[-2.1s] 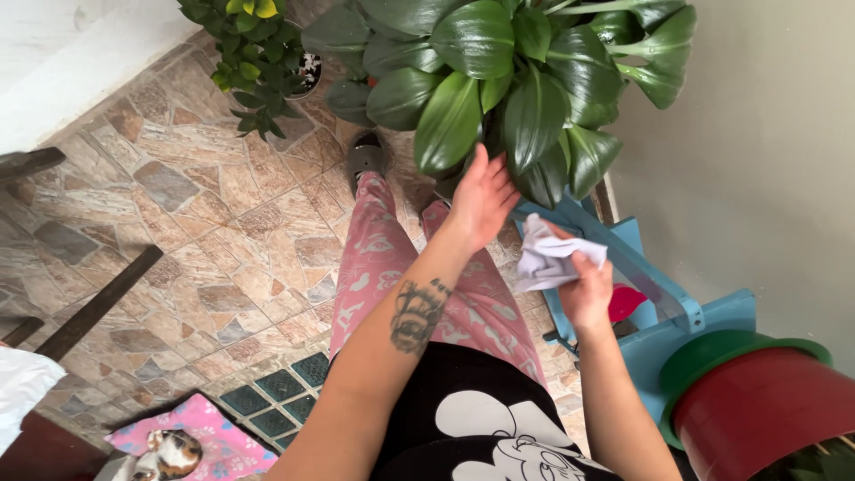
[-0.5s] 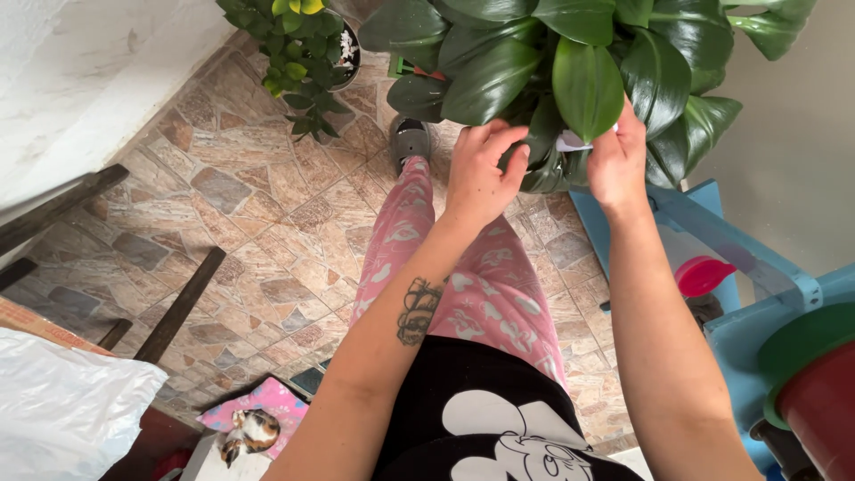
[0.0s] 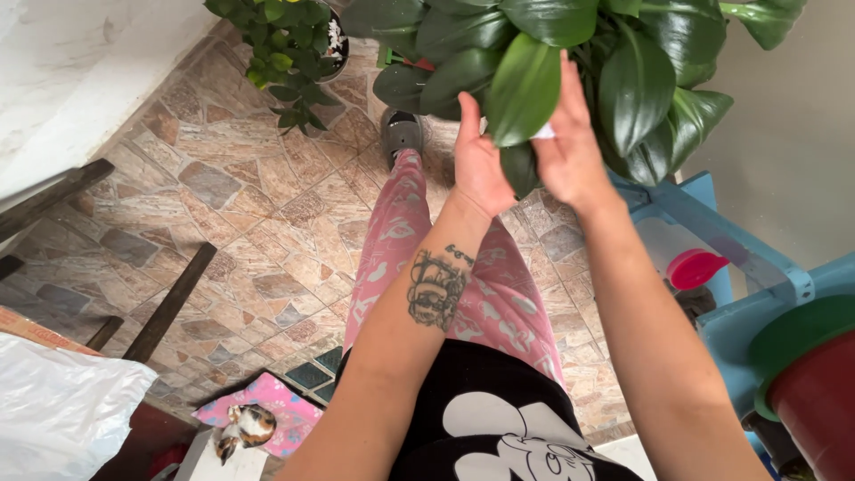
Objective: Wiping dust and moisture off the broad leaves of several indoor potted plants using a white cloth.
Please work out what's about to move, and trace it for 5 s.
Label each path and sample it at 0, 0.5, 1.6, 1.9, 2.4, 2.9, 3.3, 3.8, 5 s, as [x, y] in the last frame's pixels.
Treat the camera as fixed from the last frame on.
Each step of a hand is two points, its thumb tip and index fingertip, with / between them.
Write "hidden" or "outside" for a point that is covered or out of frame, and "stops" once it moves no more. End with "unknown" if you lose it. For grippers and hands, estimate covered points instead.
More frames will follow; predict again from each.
white cloth: [544, 131] [541, 172] [566, 225] [571, 210] [585, 253] [580, 225] [587, 215] [653, 178] [598, 214]
left hand: [466, 95]/[538, 91] [456, 105]/[537, 101] [532, 227]/[522, 193] [498, 202]/[495, 183] [529, 182]/[575, 183] [572, 230]/[587, 200] [553, 192]/[556, 177] [546, 152]/[540, 155] [539, 140]/[498, 112]
right hand: [542, 113]/[536, 72] [535, 183]/[517, 174] [599, 197]/[571, 195] [628, 197]/[605, 201] [628, 241]/[589, 237] [633, 204]/[634, 168] [605, 226]/[594, 181] [663, 193]/[656, 156] [625, 213]/[610, 197]

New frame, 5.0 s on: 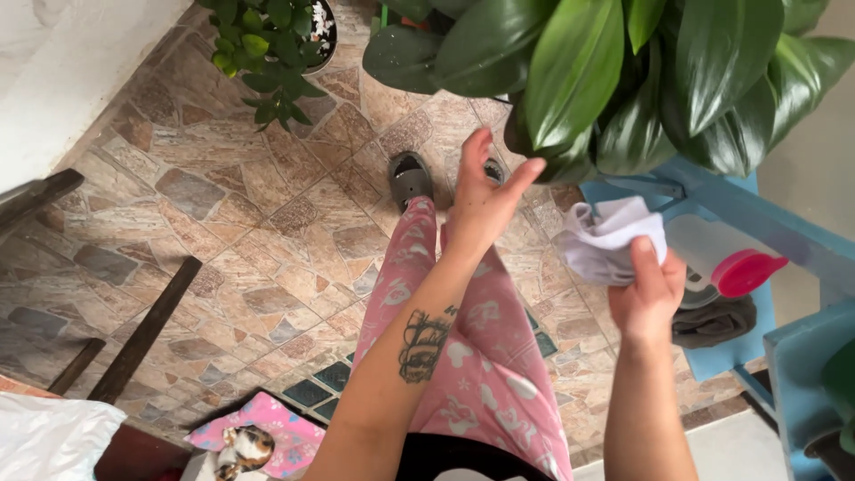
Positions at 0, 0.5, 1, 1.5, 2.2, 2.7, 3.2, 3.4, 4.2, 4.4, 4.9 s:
white cloth: [611, 240] [550, 235] [571, 202] [577, 204] [618, 41] [598, 37] [523, 157] [665, 116] [565, 237] [602, 212] [610, 183]
left hand: [541, 163]/[494, 133] [532, 145]/[504, 105] [536, 141]/[507, 87] [494, 90]/[499, 84] [485, 78]/[513, 64] [503, 62]/[543, 38] [494, 87]/[531, 74] [495, 82]/[528, 79] [499, 107]/[525, 94] [493, 133]/[500, 87] [490, 164]/[484, 133]
right hand: [641, 240]/[622, 221] [560, 221]/[542, 218] [590, 168]/[571, 138] [583, 175]/[575, 141] [595, 61]/[620, 24] [574, 64]/[581, 25] [519, 202]/[515, 170] [680, 150]/[681, 109] [582, 258]/[572, 233] [641, 222]/[618, 188] [657, 195]/[635, 151]

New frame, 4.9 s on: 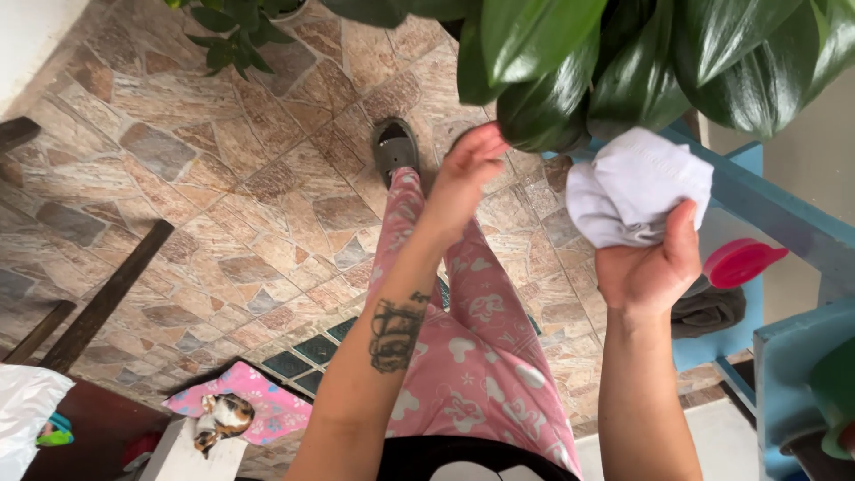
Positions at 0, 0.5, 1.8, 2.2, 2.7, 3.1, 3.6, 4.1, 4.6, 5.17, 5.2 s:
white cloth: [637, 188] [644, 182] [577, 209] [577, 199] [671, 215] [635, 212] [688, 129] [580, 110] [624, 183] [565, 223] [576, 232]
left hand: [501, 160]/[495, 124] [533, 135]/[539, 151] [502, 129]/[493, 76] [478, 130]/[470, 99] [590, 198]/[588, 159] [547, 148]/[550, 151] [568, 144]/[572, 130] [523, 121]/[569, 108] [519, 120]/[549, 81] [527, 114]/[566, 71] [538, 122]/[563, 73]
right hand: [694, 207]/[669, 151] [692, 206]/[674, 162] [601, 206]/[587, 170] [600, 192]/[583, 178] [722, 193]/[681, 174] [661, 201]/[643, 184] [678, 167]/[697, 113] [554, 161]/[554, 107] [625, 216]/[628, 168] [570, 243]/[567, 210] [579, 246]/[580, 212]

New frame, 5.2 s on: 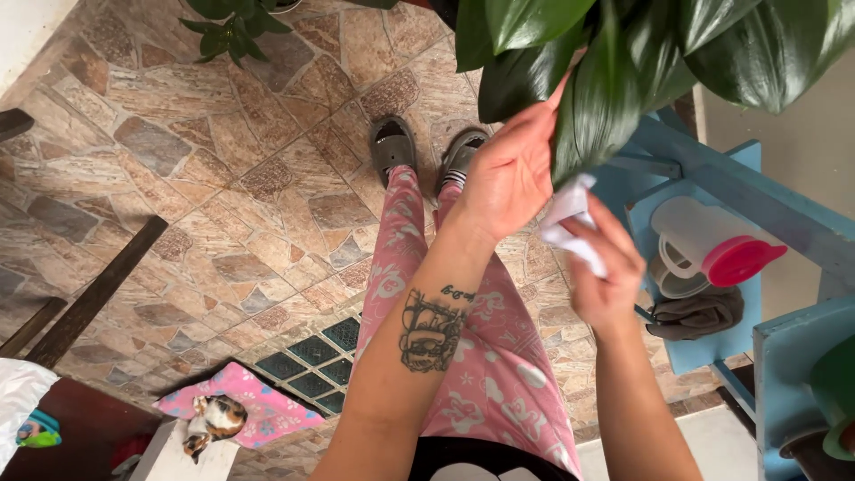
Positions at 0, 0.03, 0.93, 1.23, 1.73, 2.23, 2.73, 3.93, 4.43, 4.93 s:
white cloth: [572, 222] [583, 230] [603, 190] [674, 140] [587, 119] [633, 44] [587, 156] [623, 250] [669, 240] [767, 88]
left hand: [538, 112]/[576, 71] [548, 121]/[572, 73] [596, 133]/[598, 107] [591, 145]/[590, 109] [542, 118]/[600, 101] [565, 120]/[588, 93] [535, 110]/[591, 104] [552, 140]/[534, 112] [676, 246]/[671, 194] [619, 175]/[610, 155]
right hand: [577, 241]/[574, 208] [585, 244]/[586, 210] [600, 202]/[599, 162] [681, 146]/[700, 102] [582, 170]/[582, 122] [634, 73]/[658, 22] [578, 197]/[580, 150] [686, 271]/[647, 239] [699, 233]/[652, 183] [788, 90]/[735, 69]

